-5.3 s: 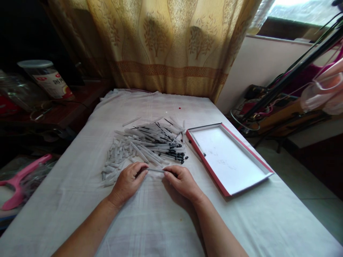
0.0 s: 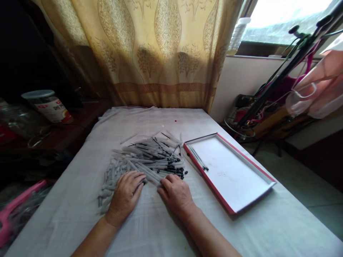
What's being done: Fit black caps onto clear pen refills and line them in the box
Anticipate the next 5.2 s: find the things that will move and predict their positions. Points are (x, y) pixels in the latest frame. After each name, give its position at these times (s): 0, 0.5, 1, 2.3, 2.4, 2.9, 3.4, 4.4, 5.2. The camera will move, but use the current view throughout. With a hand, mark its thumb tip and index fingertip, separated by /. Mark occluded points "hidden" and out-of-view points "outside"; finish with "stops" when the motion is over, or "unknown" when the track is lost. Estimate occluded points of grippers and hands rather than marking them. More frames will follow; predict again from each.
clear pen barrel: (152, 179) (153, 180) (140, 185) (142, 184) (143, 184) (145, 185) (152, 190) stops
thin black ink refill: hidden hidden hidden (178, 174) (170, 177) (168, 178) (155, 188) hidden hidden
small black end cap: hidden hidden hidden hidden hidden hidden hidden (175, 172) (163, 184)
left hand: (142, 182)/(146, 176) (143, 186)/(147, 178) (134, 193)/(138, 186) (136, 191)/(140, 182) (136, 191)/(140, 183) (138, 192)/(141, 184) (144, 197)/(148, 190) stops
right hand: (160, 187)/(161, 185) (166, 178)/(163, 180) (171, 169)/(166, 167) (189, 167)/(186, 170) (185, 169)/(183, 172) (185, 169)/(182, 174) (166, 182)/(160, 180) (177, 175)/(174, 172) (164, 186)/(161, 184)

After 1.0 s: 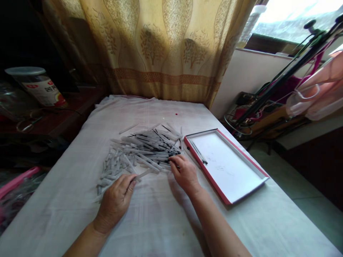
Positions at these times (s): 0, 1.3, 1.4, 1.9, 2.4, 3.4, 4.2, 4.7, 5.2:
clear pen barrel: (140, 176) (143, 174) (144, 175) (146, 176) (153, 181) stops
thin black ink refill: hidden (180, 166) (171, 169) (170, 170) (156, 179) hidden hidden hidden hidden
small black end cap: hidden hidden hidden hidden hidden (175, 165) (164, 176) stops
left hand: (135, 183)/(138, 177) (136, 181)/(140, 173) (137, 181)/(141, 174) (138, 182)/(142, 175) (145, 187)/(148, 181) stops
right hand: (172, 161)/(167, 159) (192, 160)/(187, 163) (188, 161)/(184, 165) (187, 162)/(184, 166) (168, 174)/(161, 172) (177, 167)/(174, 164) (165, 178)/(162, 176) stops

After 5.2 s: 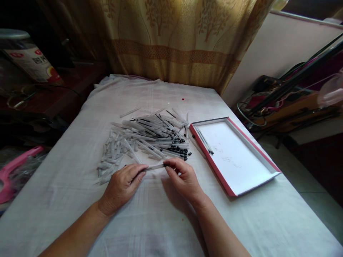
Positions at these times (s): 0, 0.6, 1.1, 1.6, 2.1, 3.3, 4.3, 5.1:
clear pen barrel: (153, 167) (154, 169) (154, 168) (154, 169) (153, 166) (155, 166) (160, 160) (161, 160)
clear pen cap: hidden hidden hidden hidden hidden hidden (108, 149) (116, 151)
left hand: (144, 173)/(148, 168) (144, 174)/(149, 169) (144, 174)/(149, 168) (145, 174)/(149, 168) (142, 172)/(142, 168) (142, 172)/(143, 173) (112, 151)/(110, 146) (115, 154)/(117, 148)
right hand: (168, 167)/(162, 165) (166, 166)/(166, 176) (166, 168)/(164, 169) (166, 169)/(163, 166) (170, 165)/(166, 164) (171, 163)/(169, 160) stops

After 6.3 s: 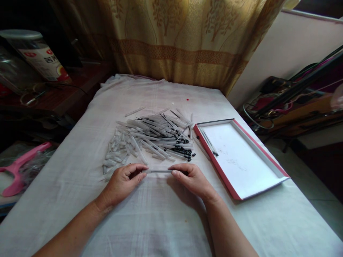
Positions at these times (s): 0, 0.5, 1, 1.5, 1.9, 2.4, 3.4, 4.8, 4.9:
clear pen barrel: (159, 171) (159, 168) (222, 131) (211, 137) (213, 140) (212, 140) hidden hidden hidden
clear pen cap: (145, 171) (145, 168) (211, 123) (204, 129) (205, 130) (204, 129) hidden hidden hidden
left hand: (146, 173)/(148, 169) (145, 170)/(148, 167) (144, 168)/(146, 162) (144, 168)/(146, 164) (145, 169)/(147, 165) (144, 169)/(146, 165) (144, 169)/(147, 165) (143, 169)/(147, 159) (143, 169)/(148, 159)
right hand: (172, 172)/(166, 171) (170, 170)/(166, 172) (224, 137)/(222, 137) (212, 141)/(210, 141) (217, 153)/(211, 145) (216, 150)/(211, 144) (194, 139)/(192, 136) unknown

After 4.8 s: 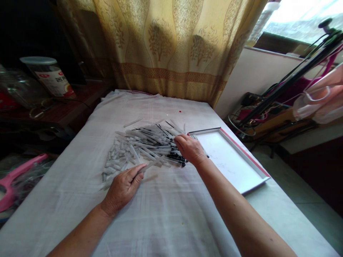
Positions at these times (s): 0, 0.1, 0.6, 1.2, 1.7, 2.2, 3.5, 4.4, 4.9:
clear pen barrel: (148, 165) (149, 165) (150, 166) (151, 166) (155, 170) (155, 167) (156, 171) (156, 173) (159, 170)
thin black ink refill: hidden (178, 144) (186, 152) (177, 157) (166, 165) hidden hidden hidden hidden
small black end cap: hidden hidden hidden hidden hidden hidden (167, 169) (166, 174) (175, 166)
left hand: (142, 174)/(146, 165) (142, 174)/(146, 165) (143, 174)/(147, 166) (144, 176)/(147, 167) (145, 179)/(150, 171) (145, 177)/(149, 170) (145, 178)/(150, 171) (146, 179)/(152, 173) (144, 177)/(146, 174)

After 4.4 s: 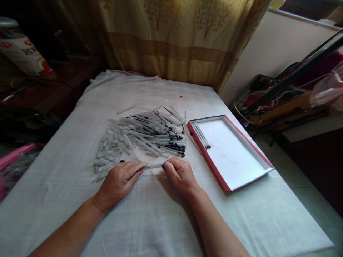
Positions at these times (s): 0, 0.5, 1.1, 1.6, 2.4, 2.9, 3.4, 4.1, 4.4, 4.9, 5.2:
clear pen barrel: (153, 166) (155, 162) (155, 162) (154, 162) (154, 163) (154, 164) (154, 164) (153, 163) (156, 157) (153, 160) (151, 162)
small black end cap: (163, 166) (173, 158) (172, 159) (172, 160) (170, 161) (170, 161) (169, 161) (165, 163) (169, 159) (169, 161) (168, 162)
clear pen cap: hidden hidden hidden hidden hidden hidden hidden (111, 152) (117, 152) (134, 162) (134, 163)
left hand: (142, 172)/(148, 165) (138, 169)/(142, 165) (138, 168)/(140, 165) (137, 168)/(139, 164) (137, 168)/(138, 166) (138, 168)/(139, 170) (139, 169)/(141, 168) (118, 156)/(114, 152) (118, 156)/(120, 153) (131, 164)/(135, 161) (132, 165)/(136, 162)
right hand: (164, 163)/(163, 170) (173, 159)/(170, 158) (174, 161)/(172, 158) (173, 161)/(171, 160) (171, 161)/(170, 159) (171, 161)/(169, 159) (169, 162)/(168, 159) (165, 164)/(162, 162) (168, 160)/(165, 158) (170, 161)/(167, 160) (169, 162)/(166, 161)

